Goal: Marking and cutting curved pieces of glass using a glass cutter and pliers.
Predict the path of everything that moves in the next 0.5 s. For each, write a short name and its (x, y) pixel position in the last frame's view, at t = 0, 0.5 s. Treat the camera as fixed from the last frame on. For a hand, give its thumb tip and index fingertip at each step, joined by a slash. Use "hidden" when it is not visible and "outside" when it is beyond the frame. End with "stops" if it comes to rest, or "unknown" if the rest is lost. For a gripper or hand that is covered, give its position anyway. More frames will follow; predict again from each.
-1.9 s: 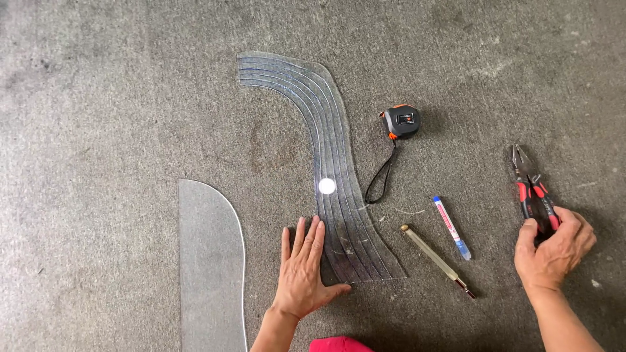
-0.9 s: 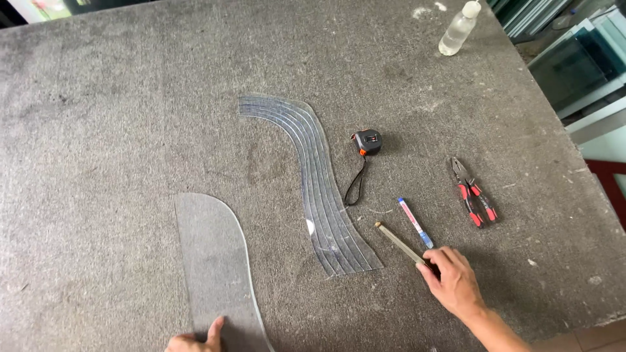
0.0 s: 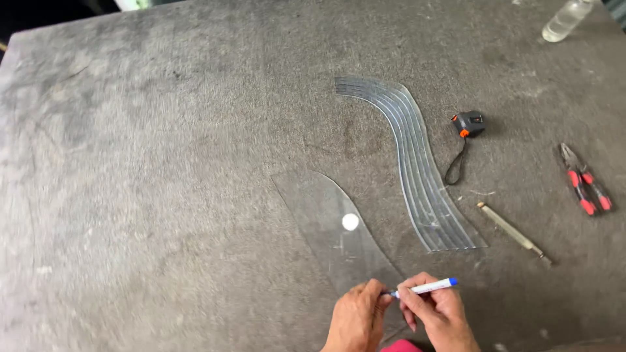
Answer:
white and blue marker pen: (424, 287) (384, 255)
translucent blue marker cap: (389, 293) (269, 273)
left hand: (388, 301)/(381, 296) (251, 263)/(260, 276)
right hand: (406, 295)/(404, 298) (382, 272)/(381, 274)

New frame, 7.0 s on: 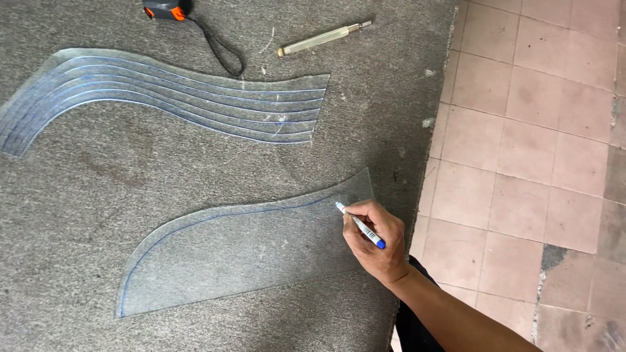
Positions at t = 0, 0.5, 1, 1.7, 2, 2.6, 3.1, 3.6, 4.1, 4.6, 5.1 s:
clear glass sheet with one curved edge: (252, 249) (252, 249) (252, 249) (252, 249) (252, 249) (252, 249) (243, 229) (241, 224) (229, 220) (223, 240) (196, 238)
white and blue marker pen: (362, 227) (409, 206) (394, 289) (530, 90) (512, 39) (364, 26) outside outside outside hidden hidden
translucent blue marker cap: hidden hidden (233, 315) (323, 198) (339, 180) (330, 143) (312, 84) (291, 17) hidden hidden hidden
pen-style glass cutter with brass end: (323, 39) (323, 39) (323, 39) (323, 39) (323, 39) (323, 39) (323, 39) (294, 23) outside (39, 169) outside
right hand: (345, 216)/(350, 212) (382, 199)/(386, 195) (373, 228)/(365, 225) (365, 140)/(365, 154) (372, 111)/(372, 131) (332, 110)/(335, 122) (288, 5)/outside (309, 41)/(306, 32) (231, 33)/(236, 44) (124, 98)/(138, 107) (63, 226)/(61, 215)

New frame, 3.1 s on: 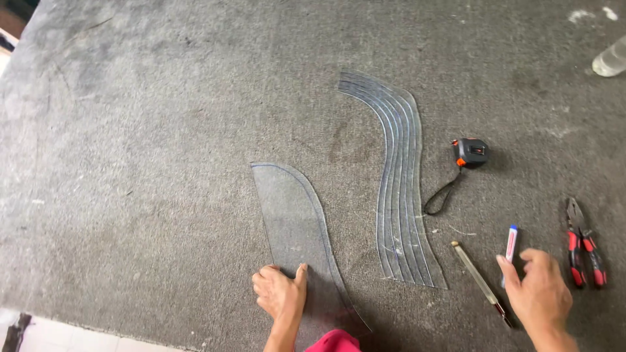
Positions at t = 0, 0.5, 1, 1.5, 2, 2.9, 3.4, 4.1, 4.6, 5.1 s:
clear glass sheet with one curved edge: (299, 244) (303, 241) (304, 234) (286, 232) (278, 213) stops
white and blue marker pen: (510, 252) (511, 239) stops
translucent blue marker cap: (437, 287) (495, 257) stops
pen-style glass cutter with brass end: (479, 281) (477, 271) (421, 231) (319, 173) (270, 133) (263, 130) (268, 131) (273, 134) (283, 136) (290, 141)
left hand: (304, 266)/(273, 269) (292, 254)/(270, 259) (279, 237)/(258, 230) (259, 239)/(222, 225) (266, 240)/(225, 221) unknown
right hand: (502, 262)/(524, 261) (478, 284)/(488, 281) (435, 228)/(430, 231) (369, 172)/(366, 178) (294, 145)/(300, 142) (287, 143)/(296, 139) (288, 142)/(296, 138) (291, 143)/(300, 138) (302, 146)/(312, 142) (309, 149)/(319, 147)

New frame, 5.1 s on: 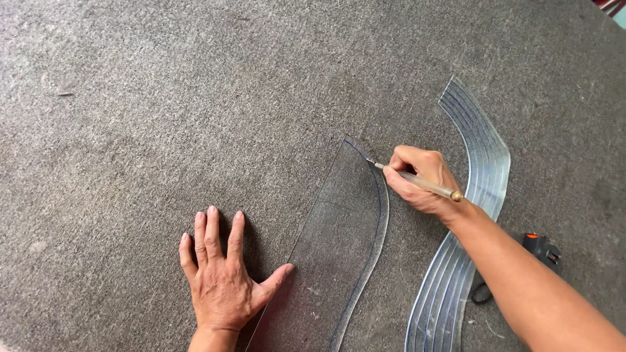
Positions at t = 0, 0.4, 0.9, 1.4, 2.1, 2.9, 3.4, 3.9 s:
pen-style glass cutter with brass end: (416, 180) (415, 187) (413, 204) (406, 223) (394, 242) (379, 273) (366, 295) (350, 329)
left hand: (290, 265)/(237, 214) (286, 260)/(233, 208) (281, 254)/(228, 202) (276, 246)/(225, 193) (273, 242)/(222, 188) stops
right hand: (385, 167)/(400, 171) (387, 171)/(400, 179) (387, 183)/(397, 193) (384, 198)/(391, 211) (377, 215)/(381, 228) (365, 241)/(367, 259) (354, 261)/(352, 279) (339, 290)/(339, 309)

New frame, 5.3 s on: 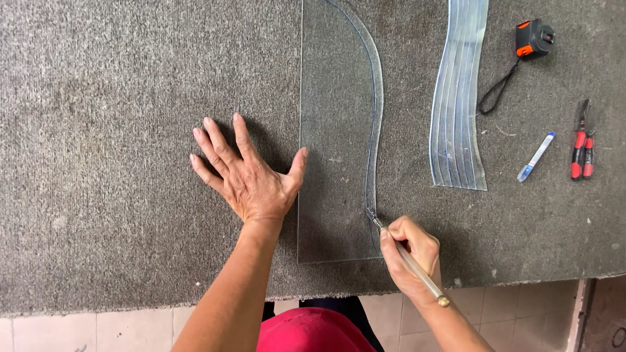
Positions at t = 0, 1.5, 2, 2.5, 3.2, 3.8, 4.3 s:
clear glass sheet with one curved edge: (338, 135) (338, 135) (338, 135) (321, 129) (323, 146) (315, 144) (317, 143)
pen-style glass cutter with brass end: (409, 259) hidden hidden (550, 192) stops
red and black pliers: (583, 142) hidden hidden (541, 155) (405, 244) (393, 247) (393, 251)

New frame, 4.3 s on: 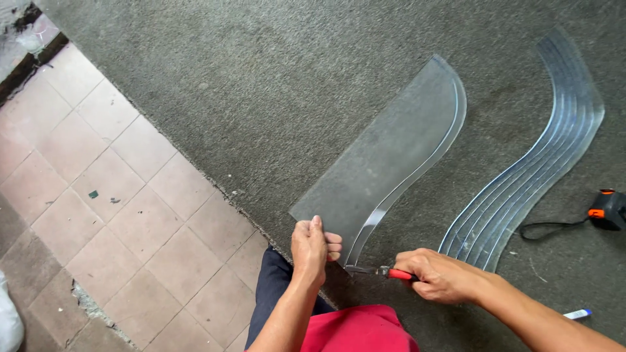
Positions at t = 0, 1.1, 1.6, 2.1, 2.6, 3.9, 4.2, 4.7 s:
clear glass sheet with one curved edge: (383, 161) (378, 150) (378, 150) (378, 150) (378, 150) (359, 168) (386, 167) (370, 150)
white and blue marker pen: (573, 316) (573, 316) (573, 316) (573, 316) (573, 316) (594, 298) (547, 285) (383, 223)
translucent blue marker cap: (561, 332) (561, 332) (561, 332) (561, 332) (561, 332) (574, 312) (530, 320) (392, 154)
red and black pliers: (389, 273) hidden (432, 303) (560, 343) (589, 347) stops
thin curved glass strip: (423, 172) (427, 170) (450, 149) (469, 152) (465, 153) (472, 161) stops
left hand: (316, 217)/(323, 226) (398, 218)/(391, 206) (430, 188)/(421, 186) (452, 181)/(444, 172) (465, 175)/(468, 156) (336, 205)/(312, 182) (362, 215)/(343, 191) unknown
right hand: (417, 285)/(409, 277) (402, 276)/(396, 270) (442, 318)/(443, 309) outside/(559, 346) outside (592, 288)/(610, 292) (563, 269)/(550, 265) (388, 231)/(383, 226)

